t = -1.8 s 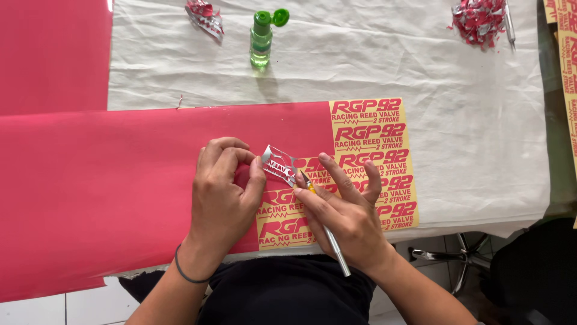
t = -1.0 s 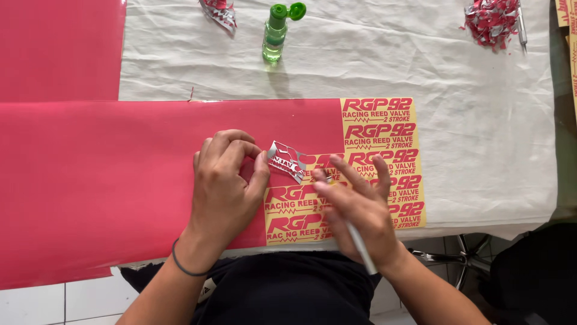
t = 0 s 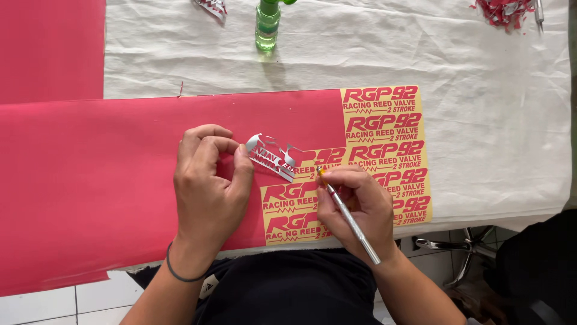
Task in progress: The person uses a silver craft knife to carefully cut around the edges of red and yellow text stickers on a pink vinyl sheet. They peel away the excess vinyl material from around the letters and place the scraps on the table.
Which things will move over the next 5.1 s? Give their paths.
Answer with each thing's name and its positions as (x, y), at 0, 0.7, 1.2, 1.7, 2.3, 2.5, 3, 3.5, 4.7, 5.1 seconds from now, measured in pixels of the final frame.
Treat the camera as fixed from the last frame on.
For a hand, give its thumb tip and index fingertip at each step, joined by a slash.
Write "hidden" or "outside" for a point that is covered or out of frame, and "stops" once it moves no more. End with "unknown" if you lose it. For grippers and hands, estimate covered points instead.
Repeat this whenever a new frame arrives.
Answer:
silver craft knife: (347, 215) (345, 204) (345, 199) (343, 201) (346, 201) (345, 200) (341, 194) (352, 209) (334, 202) (336, 202)
long red and silver vinyl scrap: (271, 157) (274, 167) (267, 165) (266, 164) (265, 165) (266, 165) (264, 165) (263, 165) (253, 163) (251, 164)
left hand: (240, 149)/(239, 156) (254, 167)/(254, 171) (242, 155)/(243, 163) (239, 152)/(242, 160) (239, 154)/(242, 162) (240, 153)/(243, 161) (239, 152)/(242, 160) (237, 151)/(240, 160) (217, 145)/(221, 154) (213, 143)/(217, 152)
right hand: (318, 193)/(324, 177) (317, 185)/(321, 175) (317, 183)/(320, 171) (314, 184)/(319, 176) (316, 183)/(319, 174) (315, 183)/(318, 173) (311, 186)/(312, 170) (317, 195)/(319, 191) (303, 195)/(303, 179) (305, 193)/(304, 179)

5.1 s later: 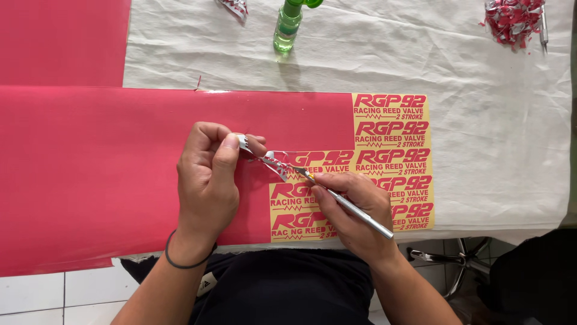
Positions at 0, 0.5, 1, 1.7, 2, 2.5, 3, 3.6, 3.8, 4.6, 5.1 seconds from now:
silver craft knife: (344, 202) (345, 202) (349, 198) (336, 204) (335, 205) (331, 204) (326, 203) (321, 204) stops
long red and silver vinyl scrap: (266, 159) (257, 159) (252, 157) (246, 156) (246, 155) (239, 154) (231, 152) (213, 131) (208, 114) (244, 10) outside
left hand: (231, 137)/(234, 146) (217, 135)/(222, 141) (211, 131)/(217, 138) (203, 131)/(209, 136) (202, 130)/(209, 135) (194, 130)/(199, 135) (179, 131)/(184, 133) (155, 114)/(164, 117) (177, 99)/(159, 79) outside/(235, 11) (237, 1)/outside
right hand: (314, 191)/(315, 177) (315, 191)/(317, 177) (318, 183)/(320, 170) (304, 193)/(306, 183) (304, 193)/(307, 186) (301, 193)/(303, 185) (296, 194)/(297, 183) (294, 194)/(293, 186) (295, 193)/(295, 182) stops

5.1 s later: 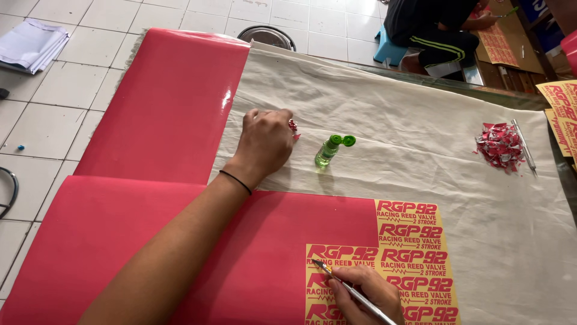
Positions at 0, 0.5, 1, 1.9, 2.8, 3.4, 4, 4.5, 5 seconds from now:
silver craft knife: (354, 292) (361, 298) (412, 287) (468, 295) (445, 275) (445, 279) (426, 269) stops
pink vinyl sheet with yellow stickers: (245, 264) (245, 264) (259, 264) (270, 264) (265, 263) (265, 263) (262, 265) stops
small green flip-cap bottle: (327, 153) (327, 153) (327, 153) (327, 153) (331, 150) (331, 153) (337, 166) stops
left hand: (294, 133)/(288, 129) (293, 102)/(288, 106) (336, 306)/(327, 244) outside/(335, 257) (345, 157)/(342, 142) (343, 153)/(333, 137) (368, 268)/(348, 223) (365, 288)/(325, 228) (398, 289)/(364, 226)
right hand: (330, 282)/(331, 271) (334, 285)/(335, 278) (393, 270)/(390, 257) (441, 270)/(446, 262) (420, 256)/(421, 248) (420, 255)/(420, 247) (403, 264)/(403, 243) stops

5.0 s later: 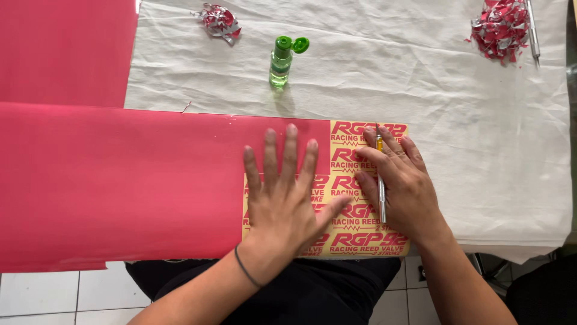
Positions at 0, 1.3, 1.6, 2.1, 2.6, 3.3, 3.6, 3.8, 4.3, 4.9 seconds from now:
left hand: (351, 201)/(315, 136) (323, 214)/(259, 141) (297, 201)/(247, 142) (362, 215)/(326, 151) (367, 232)/(337, 164) (309, 214)/(259, 146) (323, 200)/(266, 133) (347, 205)/(312, 141) (354, 197)/(312, 134) (331, 217)/(300, 156)

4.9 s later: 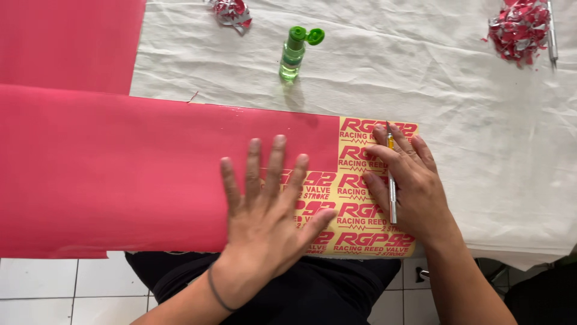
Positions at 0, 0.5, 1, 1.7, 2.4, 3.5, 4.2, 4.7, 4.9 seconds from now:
silver craft knife: (391, 175) (388, 175) (389, 175) (461, 191) (409, 195) (401, 200) stops
pink vinyl sheet with yellow stickers: (206, 179) (206, 179) (206, 179) (208, 186) (216, 185) stops
left hand: (337, 216)/(307, 152) (348, 203)/(309, 130) (362, 215)/(340, 151) (303, 201)/(266, 145) (353, 217)/(350, 165) (334, 196)/(332, 174) (344, 190)/(350, 157) (339, 195)/(347, 164) (337, 191)/(340, 174)
right hand: (367, 176)/(368, 152) (364, 177)/(364, 153) (365, 176)/(365, 151) (441, 167)/(421, 133) (375, 173)/(379, 166) (364, 181)/(370, 183) stops

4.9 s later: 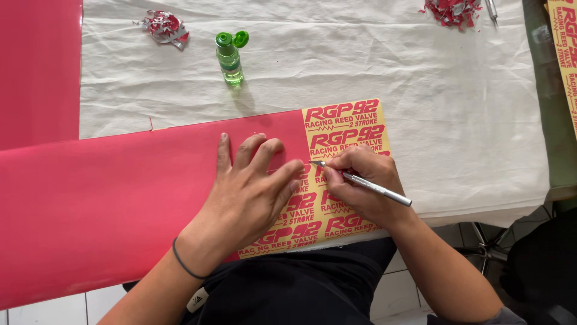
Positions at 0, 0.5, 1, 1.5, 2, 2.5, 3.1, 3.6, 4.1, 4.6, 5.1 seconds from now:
silver craft knife: (362, 182) (372, 175) (357, 179) (352, 175) (353, 174) (375, 160) (336, 185) (332, 181) (320, 185) (327, 193) (332, 190)
small red and silver vinyl scrap: hidden hidden (304, 153) (297, 151) (289, 152) (279, 151) (274, 151) stops
left hand: (296, 184)/(298, 166) (317, 159)/(299, 157) (301, 156)/(292, 159) (290, 156)/(285, 161) (276, 155)/(271, 158) (267, 150)/(262, 155) (259, 148)/(258, 153) (256, 145)/(256, 151) (253, 146)/(254, 151) (253, 143)/(251, 151) (257, 148)/(253, 151)
right hand: (328, 169)/(333, 171) (334, 161)/(338, 159) (330, 170)/(327, 156) (327, 163)/(326, 153) (328, 162)/(324, 150) (341, 148)/(345, 133) (314, 165)/(318, 162) (311, 162)/(314, 160) (294, 176)/(295, 166) (299, 181)/(299, 172) (303, 178)/(303, 167)

